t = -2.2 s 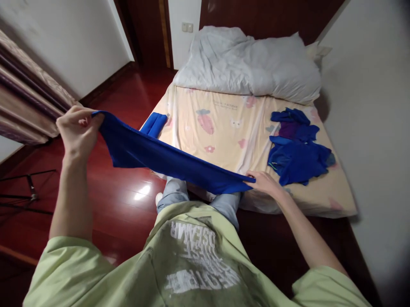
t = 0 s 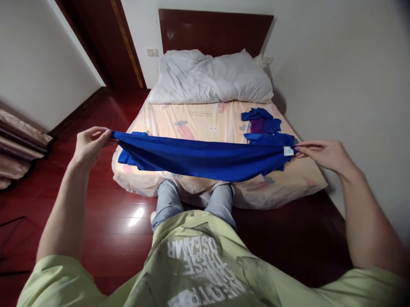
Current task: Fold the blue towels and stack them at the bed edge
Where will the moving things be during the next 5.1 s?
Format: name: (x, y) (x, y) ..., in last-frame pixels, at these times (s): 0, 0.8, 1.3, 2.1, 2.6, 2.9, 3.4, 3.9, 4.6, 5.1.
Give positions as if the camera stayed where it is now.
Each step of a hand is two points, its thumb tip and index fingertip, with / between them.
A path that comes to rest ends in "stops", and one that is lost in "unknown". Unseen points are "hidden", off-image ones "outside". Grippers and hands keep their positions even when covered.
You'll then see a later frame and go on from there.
blue towel with white tag: (204, 159) (202, 149) (197, 114) (194, 162) (195, 163) (197, 160) (196, 154) stops
left hand: (112, 131)/(112, 132) (135, 123)/(131, 125) (122, 109)/(120, 111) (155, 146)/(156, 146) (158, 141)/(158, 141) (159, 136)/(159, 137) (164, 157)/(161, 151) (164, 178)/(158, 171) (186, 154)/(190, 155) (198, 139)/(199, 139)
right hand: (294, 147)/(295, 147) (275, 133)/(276, 132) (270, 118)/(275, 116) (237, 150)/(236, 150) (231, 143)/(234, 143) unknown

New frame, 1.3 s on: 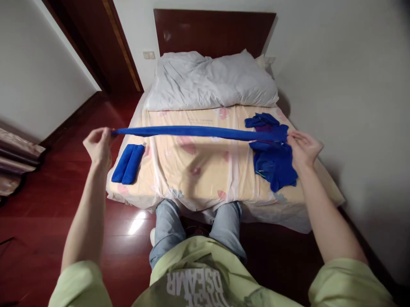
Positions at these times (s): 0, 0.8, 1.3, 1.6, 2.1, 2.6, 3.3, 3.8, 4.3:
blue towel with white tag: (200, 131) (196, 177) (198, 178) (199, 173) (198, 168) stops
left hand: (110, 130)/(109, 132) (153, 161)/(154, 160) (156, 154)/(156, 153) (158, 148)/(158, 149) (163, 174)/(160, 167) (164, 199)/(157, 190) (188, 171)/(192, 171) (199, 151)/(201, 150) (200, 148)/(200, 146)
right hand: (286, 135)/(291, 133) (243, 163)/(241, 162) (236, 154)/(239, 154) unknown

